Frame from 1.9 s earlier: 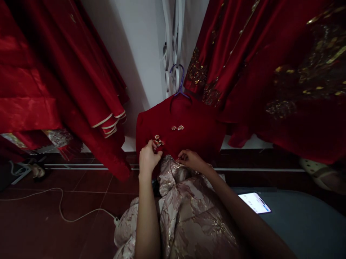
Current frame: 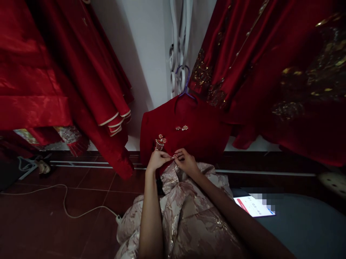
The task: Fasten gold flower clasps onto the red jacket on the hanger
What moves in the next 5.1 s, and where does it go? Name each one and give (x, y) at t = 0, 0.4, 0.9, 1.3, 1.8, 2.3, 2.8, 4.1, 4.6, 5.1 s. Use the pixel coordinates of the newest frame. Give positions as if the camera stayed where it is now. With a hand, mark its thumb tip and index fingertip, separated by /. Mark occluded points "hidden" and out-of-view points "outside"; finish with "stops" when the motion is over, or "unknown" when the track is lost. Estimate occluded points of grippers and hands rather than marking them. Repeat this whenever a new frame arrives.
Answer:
left hand: (172, 159)/(172, 159) (172, 160)/(171, 159) (169, 161)/(167, 158) (174, 159)/(170, 159) (173, 159)/(170, 159) (173, 159)/(170, 160) (175, 158)/(171, 154) (175, 134)/(177, 136) (185, 129)/(183, 126) (187, 128)/(188, 127)
right hand: (175, 158)/(176, 154) (176, 158)/(176, 155) (182, 158)/(182, 156) (179, 157)/(180, 154) (179, 157)/(180, 154) (178, 157)/(177, 154) (178, 158)/(177, 154) (186, 160)/(184, 159) (186, 161)/(184, 160) (184, 159)/(181, 158)

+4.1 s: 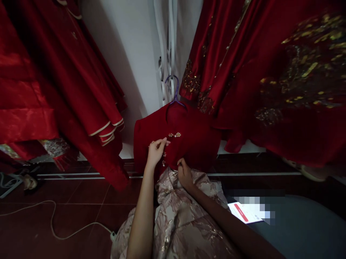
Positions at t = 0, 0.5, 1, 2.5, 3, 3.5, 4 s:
red jacket with gold flower clasps: (177, 138) (181, 139) (182, 139) (173, 131) (146, 173) stops
pink and gold brocade dress: (177, 216) (177, 216) (177, 216) (177, 216) (184, 195) (184, 196) (182, 199)
left hand: (167, 141)/(170, 143) (177, 136)/(175, 133) (179, 135)/(180, 134) (140, 133)/(139, 137) (147, 132)/(144, 125) (145, 122)/(143, 129) (163, 149)/(161, 148)
right hand: (179, 167)/(177, 166) (180, 168)/(178, 167) (178, 166)/(175, 165) (206, 131)/(218, 133) (206, 114)/(208, 119) (216, 116)/(214, 116) (219, 136)/(218, 136)

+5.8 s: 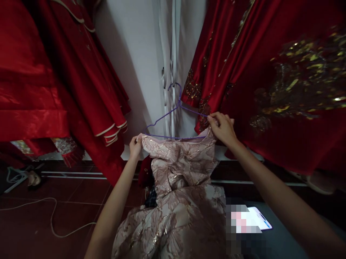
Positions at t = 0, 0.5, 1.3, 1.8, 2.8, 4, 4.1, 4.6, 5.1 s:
red jacket with gold flower clasps: (145, 173) (145, 173) (145, 173) (145, 172) (146, 154) (153, 143) (152, 143) (162, 139) (162, 139)
left hand: (140, 136)/(141, 138) (140, 136)/(141, 138) (148, 125)/(150, 123) (144, 162)/(143, 161) (154, 125)/(149, 125) (161, 116)/(161, 122) (161, 117)/(161, 122) (160, 122)/(159, 127) (162, 124)/(160, 126)
right hand: (209, 118)/(208, 120) (209, 118)/(208, 120) (208, 119)/(208, 122) (208, 119)/(207, 122) (212, 119)/(212, 121) (177, 135)/(174, 138) (175, 136)/(173, 139) (214, 117)/(211, 114) (214, 135)/(212, 132)

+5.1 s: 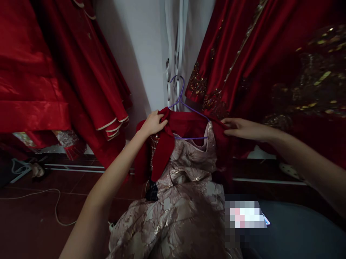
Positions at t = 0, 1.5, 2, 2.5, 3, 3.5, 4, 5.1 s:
red jacket with gold flower clasps: (168, 135) (185, 134) (184, 133) (183, 131) (183, 130) (182, 134) stops
left hand: (166, 120)/(164, 122) (178, 142)/(176, 140) (178, 140)/(177, 139) (179, 141)/(179, 140) (180, 139)/(180, 139) (180, 148)/(179, 143) (178, 154)/(178, 147) (171, 151)/(173, 147)
right hand: (221, 133)/(218, 130) (185, 144)/(185, 140) (186, 139)/(187, 136) (184, 138)/(184, 135) (184, 139)/(184, 132) (185, 151)/(190, 145) (187, 154)/(191, 150) (177, 156)/(184, 154)

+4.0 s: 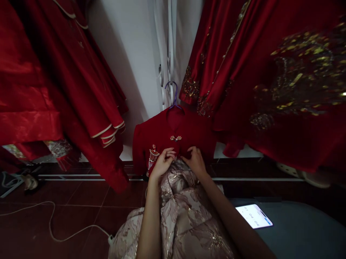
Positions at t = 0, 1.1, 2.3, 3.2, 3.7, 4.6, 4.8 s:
left hand: (173, 157)/(174, 149) (167, 154)/(168, 150) (155, 151)/(153, 147) (155, 151)/(154, 148) (154, 152)/(154, 149) (154, 169)/(153, 165) (156, 170)/(154, 167)
right hand: (183, 156)/(187, 152) (172, 159)/(179, 156) (157, 148)/(158, 146) (156, 149)/(159, 146) (156, 149)/(158, 147) (177, 167)/(175, 163) (174, 169)/(174, 164)

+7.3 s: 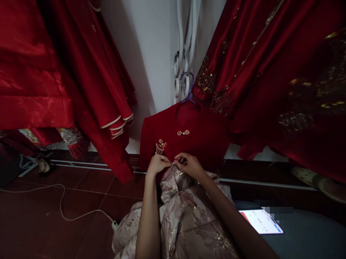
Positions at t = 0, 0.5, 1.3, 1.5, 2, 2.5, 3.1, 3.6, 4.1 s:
left hand: (171, 165)/(171, 164) (174, 164)/(172, 163) (175, 166)/(171, 163) (175, 166)/(171, 164) (175, 165)/(171, 163) (175, 165)/(170, 163) (163, 146)/(165, 146) stops
right hand: (177, 162)/(175, 159) (177, 161)/(176, 159) (180, 160)/(178, 158) (178, 163)/(177, 160) (178, 163)/(176, 160) (178, 164)/(177, 161) (182, 164)/(182, 166) stops

